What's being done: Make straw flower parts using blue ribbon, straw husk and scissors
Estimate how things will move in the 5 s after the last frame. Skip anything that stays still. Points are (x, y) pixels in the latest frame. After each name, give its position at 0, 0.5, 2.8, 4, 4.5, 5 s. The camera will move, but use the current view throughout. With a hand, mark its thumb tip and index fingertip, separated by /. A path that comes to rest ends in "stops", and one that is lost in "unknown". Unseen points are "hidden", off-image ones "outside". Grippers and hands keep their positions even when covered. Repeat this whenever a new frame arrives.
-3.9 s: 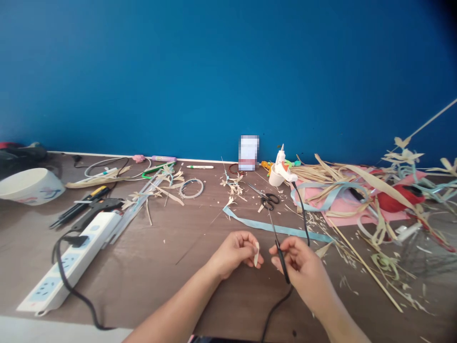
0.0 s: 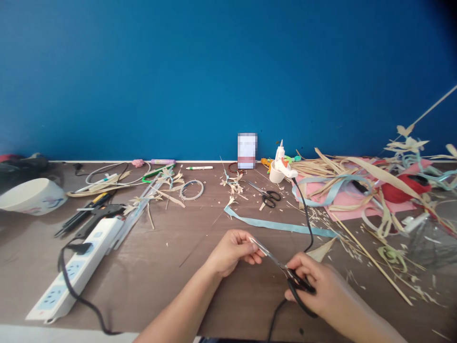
large black-handled scissors: (287, 272) (289, 272) (331, 251) stops
thin wooden stick: (371, 258) (371, 258) (319, 241) (255, 239) (259, 238) (269, 209)
small straw husk petal: (258, 248) (261, 250) (258, 237) (257, 237) (261, 243) (254, 230)
left hand: (261, 247)/(258, 250) (262, 248)/(260, 253) (262, 243)/(260, 244) (259, 244)/(258, 249) (262, 245)/(261, 250) (254, 235)/(251, 242)
right hand: (291, 291)/(290, 278) (290, 286)/(291, 279) (339, 263)/(336, 266) (256, 236)/(264, 254) (262, 235)/(272, 255) (278, 212)/(282, 227)

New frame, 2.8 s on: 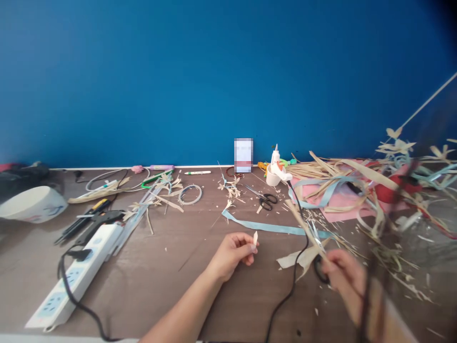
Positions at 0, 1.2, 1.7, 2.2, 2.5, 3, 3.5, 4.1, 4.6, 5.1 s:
thin wooden stick: (314, 242) (251, 242) (255, 240) (264, 212) (252, 238) (250, 238) (253, 239) (267, 202) (251, 238) (252, 238)
small straw husk petal: (255, 239) (253, 240) (257, 245) (250, 233) (255, 234) (253, 234) (254, 240) (251, 230) (253, 234) (253, 237)
left hand: (258, 245)/(257, 247) (255, 246)/(255, 251) (258, 248)/(257, 253) (250, 238)/(248, 244) (254, 241)/(253, 242) (255, 243)/(255, 245) (255, 243)/(255, 245) (251, 238)/(250, 242) (254, 242)/(255, 244) (255, 242)/(254, 247)
right hand: (333, 263)/(330, 267) (253, 238)/(260, 256) (258, 238)/(268, 257) (272, 214)/(277, 229) (255, 240)/(264, 253) (253, 238)/(260, 254) (253, 233)/(263, 252) (269, 206)/(276, 220) (252, 236)/(260, 254) (253, 233)/(263, 253)

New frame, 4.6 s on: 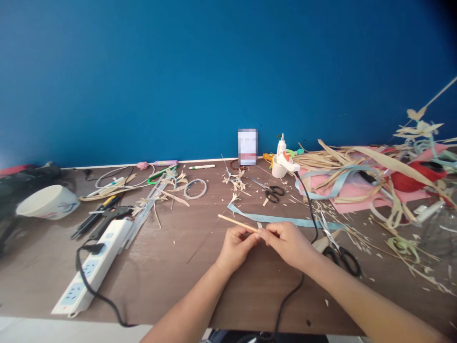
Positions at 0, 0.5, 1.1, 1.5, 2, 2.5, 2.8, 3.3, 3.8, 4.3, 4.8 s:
thin wooden stick: (257, 231) (259, 231) (278, 183) (255, 227) (274, 213) (341, 230) (284, 218) (278, 212) (259, 198) (258, 194) (260, 211)
small straw husk petal: (259, 227) (260, 230) (253, 216) (260, 221) (263, 223) (257, 217) (266, 226) (264, 225) (248, 214) (247, 214) (253, 220)
small straw husk petal: (266, 202) (266, 202) (266, 202) (266, 202) (266, 202) (266, 202) (266, 202) (266, 202) (264, 203) (262, 200) (259, 224)
left hand: (261, 235)/(262, 236) (261, 234)/(260, 239) (253, 226)/(254, 229) (258, 230)/(259, 232) (258, 228)/(259, 232) (257, 225)/(257, 227) (264, 234)/(265, 235) (265, 239)/(264, 234) (255, 224)/(257, 219) (255, 223)/(257, 218) (259, 227)/(258, 229)
right hand: (259, 229)/(268, 246) (259, 226)/(270, 245) (281, 191)/(282, 210) (257, 228)/(264, 242) (282, 212)/(289, 236) (318, 239)/(312, 242) (272, 227)/(271, 226) (263, 220)/(265, 225) (270, 203)/(264, 202) (263, 201)/(262, 204) (264, 226)/(261, 229)

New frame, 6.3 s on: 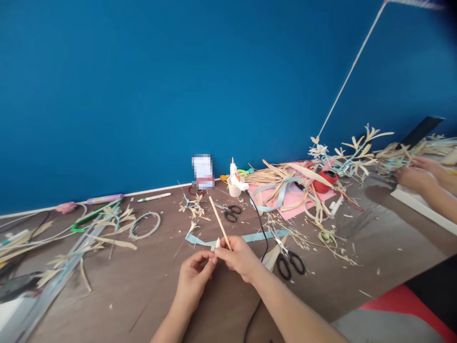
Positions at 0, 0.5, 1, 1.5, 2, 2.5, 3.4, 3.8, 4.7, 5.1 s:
thin wooden stick: (225, 235) (228, 233) (213, 249) (212, 250) (214, 256) (217, 257) (211, 255) (213, 258) (210, 254) (215, 252)
right hand: (214, 250)/(220, 253) (219, 239)/(222, 252) (215, 251)/(221, 262) (217, 250)/(223, 264) (215, 251)/(225, 271) (215, 252)/(227, 274) (215, 253)/(224, 272) (214, 254)/(225, 275) (212, 255)/(219, 270) (215, 248)/(222, 268)

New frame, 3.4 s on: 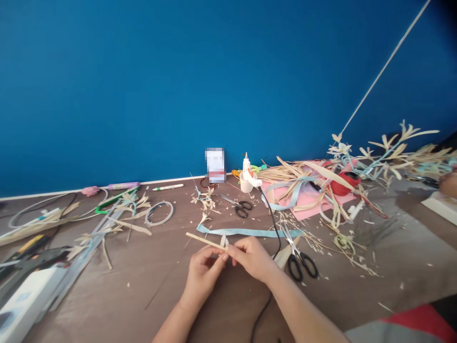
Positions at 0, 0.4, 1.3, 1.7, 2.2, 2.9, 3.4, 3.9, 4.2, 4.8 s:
thin wooden stick: (223, 249) (225, 252) (222, 247) (226, 246) (224, 248) (226, 253) (242, 231) stops
small straw husk petal: (227, 243) (227, 247) (227, 241) (229, 239) (227, 241) (227, 254) (229, 246) (228, 250) stops
left hand: (226, 255)/(228, 257) (226, 258)/(226, 262) (224, 254)/(225, 256) (225, 254)/(224, 254) (223, 251)/(223, 255) (223, 257)/(223, 262) (222, 252)/(223, 256) (227, 261)/(227, 260) (220, 254)/(226, 254) (227, 263)/(232, 266)
right hand: (227, 247)/(235, 267) (226, 248)/(237, 270) (224, 249)/(231, 264) (227, 243)/(233, 262) (224, 248)/(228, 265) (230, 246)/(240, 271) (229, 244)/(231, 244) stops

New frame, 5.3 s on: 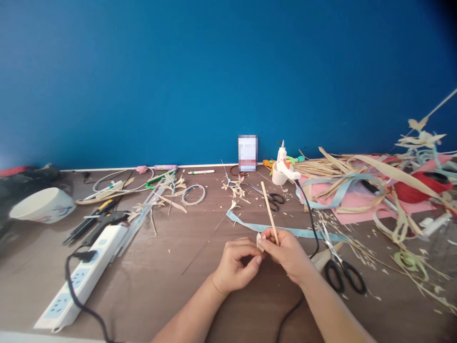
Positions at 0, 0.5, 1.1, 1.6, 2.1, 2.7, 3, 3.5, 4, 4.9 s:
thin wooden stick: (273, 227) (278, 222) (277, 223) (275, 224) (276, 225) (278, 225) (264, 234) (256, 240) (262, 246) (268, 298)
small straw husk petal: (258, 240) (261, 237) (254, 229) (257, 232) (258, 232) (261, 235) (257, 234) (259, 236) (262, 250) (272, 312)
small straw husk petal: (261, 244) (263, 238) (260, 237) (260, 235) (261, 235) (262, 234) (258, 234) (260, 236) (262, 250) (274, 312)
left hand: (262, 259)/(265, 264) (263, 245)/(263, 246) (255, 237)/(259, 242) (257, 239)/(262, 243) (261, 243)/(263, 246) (261, 243)/(261, 244) (257, 239)/(255, 243) (258, 244)/(259, 248) (265, 250)/(266, 257) (266, 311)/(270, 325)
right hand: (257, 238)/(262, 243) (260, 232)/(262, 238) (259, 236)/(261, 240) (259, 235)/(261, 238) (259, 237)/(263, 241) (259, 236)/(262, 241) (256, 241)/(261, 249) (256, 237)/(265, 266) (263, 239)/(277, 274) (272, 292)/outside

